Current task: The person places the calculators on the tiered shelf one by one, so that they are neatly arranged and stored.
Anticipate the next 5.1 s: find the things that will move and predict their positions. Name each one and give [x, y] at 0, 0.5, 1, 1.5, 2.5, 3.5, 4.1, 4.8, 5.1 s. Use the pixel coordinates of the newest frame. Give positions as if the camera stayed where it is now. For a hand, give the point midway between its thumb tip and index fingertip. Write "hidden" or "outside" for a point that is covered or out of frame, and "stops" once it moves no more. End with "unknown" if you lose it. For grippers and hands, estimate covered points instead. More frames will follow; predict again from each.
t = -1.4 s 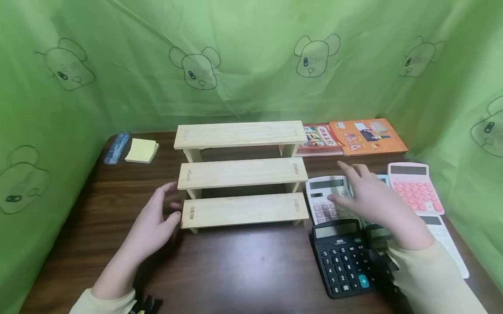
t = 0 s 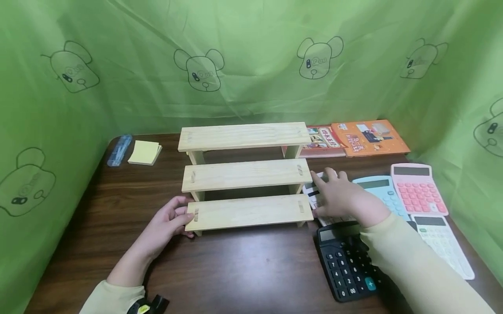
white calculator with lilac keys: [330, 199] [330, 196] [330, 173] [337, 144] [289, 134] [257, 130] [244, 127] [227, 126] [222, 126]
right hand: [311, 194] [308, 190] [318, 163] [325, 131] [274, 135] [266, 151] [251, 147] [233, 145] [228, 145]

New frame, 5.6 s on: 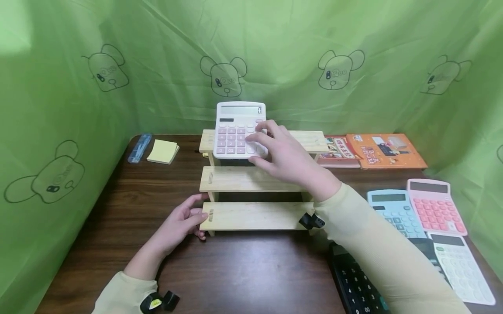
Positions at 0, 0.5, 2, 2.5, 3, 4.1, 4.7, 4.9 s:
black calculator with black keys: [358, 283] [358, 283] [358, 283] [361, 270] [356, 249] [345, 220] [345, 215] [344, 212]
right hand: [247, 150] [289, 164] [345, 245] [346, 241] [342, 220] [334, 190] [326, 199] [326, 198]

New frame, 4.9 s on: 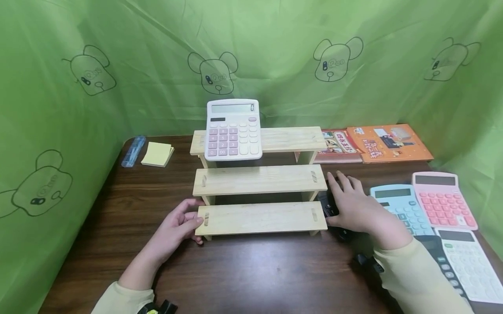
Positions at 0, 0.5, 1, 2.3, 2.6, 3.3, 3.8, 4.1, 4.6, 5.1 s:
black calculator with black keys: [343, 214] [340, 206] [339, 203] [354, 172] [359, 164] [344, 144] [332, 144] [323, 142] [314, 139] [301, 136]
right hand: [325, 197] [321, 198] [321, 200] [347, 161] [352, 155] [330, 140] [317, 143] [307, 148] [301, 156] [299, 157]

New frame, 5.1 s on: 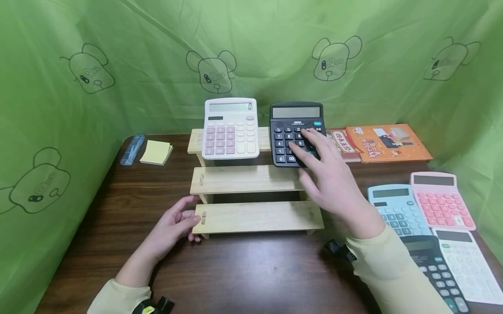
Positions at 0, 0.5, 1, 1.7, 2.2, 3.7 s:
black calculator with black keys: [299, 135] [293, 131] [290, 129] stops
right hand: [296, 156] [301, 155] [300, 152] [297, 154] [296, 157] [369, 186]

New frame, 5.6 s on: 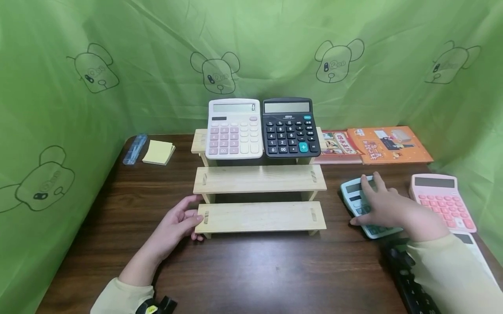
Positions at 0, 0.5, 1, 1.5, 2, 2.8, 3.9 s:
light blue calculator: [373, 207] [363, 203] [364, 187] [346, 189] [325, 193] [308, 191] [295, 189]
right hand: [356, 197] [348, 196] [350, 184] [334, 191] [311, 196] [297, 199] [294, 207]

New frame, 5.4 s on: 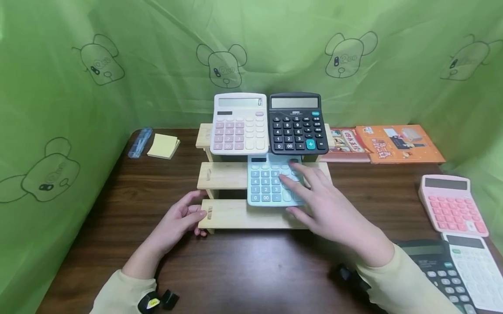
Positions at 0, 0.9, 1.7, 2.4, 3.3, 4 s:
light blue calculator: [276, 176] [249, 175] [239, 175] stops
right hand: [283, 194] [255, 196] [246, 199] [245, 198] [278, 209] [324, 216]

